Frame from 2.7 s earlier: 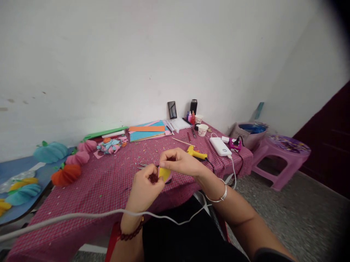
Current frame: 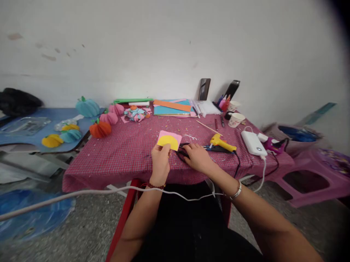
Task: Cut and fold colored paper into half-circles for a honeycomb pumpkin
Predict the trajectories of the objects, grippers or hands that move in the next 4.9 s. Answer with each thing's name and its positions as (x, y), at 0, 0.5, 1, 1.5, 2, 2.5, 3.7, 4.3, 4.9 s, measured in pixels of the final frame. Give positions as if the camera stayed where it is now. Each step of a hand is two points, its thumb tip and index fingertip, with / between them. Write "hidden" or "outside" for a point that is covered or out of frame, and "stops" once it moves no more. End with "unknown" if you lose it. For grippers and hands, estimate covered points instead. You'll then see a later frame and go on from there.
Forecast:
yellow half-circle paper template: (168, 142) (148, 141) (142, 135) (166, 125) (169, 127) (169, 128) (172, 128) (171, 128) (177, 134)
folded pink paper piece: (171, 135) (149, 134) (141, 126) (164, 114) (168, 117) (167, 118) (171, 119) (171, 119) (177, 124)
black-handled scissors: (182, 151) (178, 143) (194, 146) (190, 151) (188, 152) (188, 152) (189, 152) (189, 153) (194, 153)
left hand: (171, 145)/(170, 145) (152, 143)/(150, 144) (145, 136)/(143, 138) (172, 128)/(167, 127) (176, 130)/(171, 130) (175, 130)/(171, 130) (177, 130)/(173, 132) (177, 131)/(173, 130) (182, 138)/(179, 134)
right hand: (183, 156)/(184, 150) (186, 149)/(183, 138) (198, 160)/(189, 150) (194, 172)/(181, 148) (189, 167)/(178, 149) (189, 166)/(178, 149) (186, 165)/(178, 151) (187, 165)/(179, 153) (197, 166)/(185, 155)

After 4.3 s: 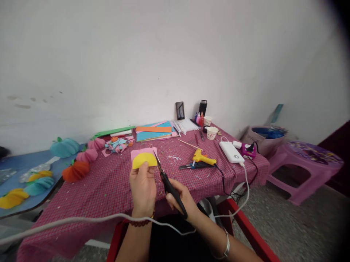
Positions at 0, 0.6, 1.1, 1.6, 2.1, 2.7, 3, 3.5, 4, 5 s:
yellow half-circle paper template: (144, 159) (151, 164) (151, 162) (152, 163) (152, 163) (153, 161) (153, 161) (155, 166) stops
folded pink paper piece: (143, 151) (150, 154) (149, 154) (151, 155) (152, 154) (154, 153) (154, 152) (156, 156) (156, 154) (155, 152)
black-handled scissors: (166, 181) (170, 179) (170, 181) (170, 180) (171, 180) (172, 180) (172, 180) (174, 181) (175, 181) (178, 182)
left hand: (150, 161)/(147, 161) (157, 167)/(153, 164) (157, 166)/(154, 164) (157, 166)/(155, 164) (157, 165)/(155, 164) (158, 163)/(155, 163) (157, 164)/(154, 162) (158, 168)/(158, 164) (161, 167)/(159, 162) (156, 170)/(156, 161)
right hand: (165, 195)/(159, 182) (174, 195)/(164, 183) (174, 198)/(164, 183) (173, 196)/(165, 185) (174, 196)/(166, 186) (176, 196)/(166, 187) (176, 197)/(167, 187) (180, 197)/(169, 186) (182, 197)/(171, 188) (186, 199)/(177, 194)

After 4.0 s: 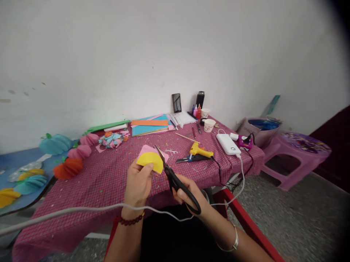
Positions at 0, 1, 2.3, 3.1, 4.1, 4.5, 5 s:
yellow half-circle paper template: (151, 160) (149, 160) (154, 166) (152, 168) (154, 178) (151, 180) (151, 182)
folded pink paper piece: (150, 149) (150, 147) (154, 154) (155, 155) (159, 164) (156, 166) (156, 167)
left hand: (156, 162)/(154, 157) (151, 165)/(151, 157) (157, 170)/(157, 164) (155, 172)/(156, 165) (154, 184)/(159, 176) (149, 186)/(156, 180) (149, 188)/(159, 179)
right hand: (178, 192)/(167, 183) (183, 195)/(174, 188) (181, 193)/(170, 186) (183, 195)/(172, 189) (182, 196)/(173, 189) (180, 197)/(171, 188) (182, 196)/(171, 184)

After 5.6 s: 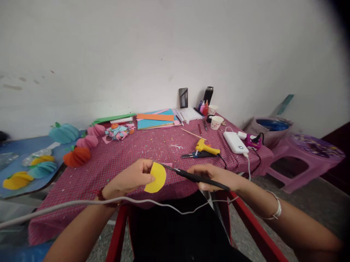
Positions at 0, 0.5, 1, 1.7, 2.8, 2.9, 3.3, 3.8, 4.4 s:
yellow half-circle paper template: (157, 177) (161, 182) (162, 184) (163, 184) hidden hidden (144, 145) (143, 142) (146, 146)
folded pink paper piece: (167, 165) hidden hidden hidden (149, 166) (148, 160) (139, 144) (141, 144) (143, 141)
black-handled scissors: (185, 174) (184, 177) (184, 177) (186, 177) (172, 149) stops
left hand: (156, 183)/(161, 179) (159, 188)/(165, 187) (159, 191)/(166, 189) (161, 192)/(167, 189) (139, 170)/(148, 168) (143, 163)/(147, 162) (143, 149)/(144, 149) (143, 141)/(141, 138) (144, 147)/(144, 150)
right hand: (198, 189)/(188, 182) (195, 192)/(184, 183) (195, 190)/(185, 184) (197, 190)/(185, 184) (156, 156)/(152, 150) (154, 160)/(152, 149) (144, 147)/(146, 149) (145, 143)/(143, 145) (149, 137)/(147, 146)

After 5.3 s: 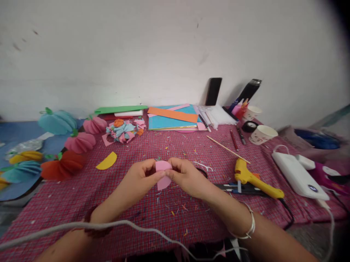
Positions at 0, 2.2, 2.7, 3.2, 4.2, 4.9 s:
folded pink paper piece: (164, 174) hidden (158, 200) (150, 152) (147, 147) (146, 147)
orange paper strip: (173, 114) (191, 119) (195, 107) (186, 99) (132, 106) (144, 115)
right hand: (164, 170)/(169, 174) (212, 114)/(213, 115) (213, 111)/(213, 112) (202, 102)/(203, 104) (152, 109)/(154, 110) (186, 125)/(183, 124)

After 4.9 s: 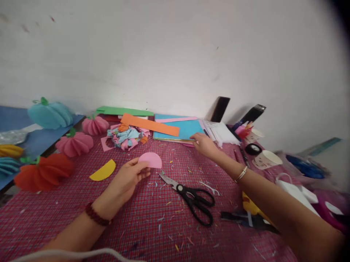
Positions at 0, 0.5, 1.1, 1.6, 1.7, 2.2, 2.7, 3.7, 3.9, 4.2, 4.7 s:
folded pink paper piece: (151, 160) (176, 164) stops
left hand: (152, 162)/(150, 161) (179, 166)/(175, 158) (173, 139)/(172, 139) (177, 137)/(176, 132) (178, 136)/(176, 132) (173, 129)/(178, 132) (173, 135)/(178, 128) (170, 129)/(175, 129) (170, 129)/(172, 133) (171, 132)/(175, 129) (170, 132)/(174, 131)
right hand: (193, 140)/(189, 138) (190, 157)/(187, 148) (196, 147)/(192, 143) (198, 147)/(191, 136) (197, 147)/(191, 136) (195, 146)/(190, 139) (195, 147)/(190, 138) (195, 147)/(189, 141) (194, 143)/(191, 143) (182, 135)/(181, 136) (181, 137)/(181, 139)

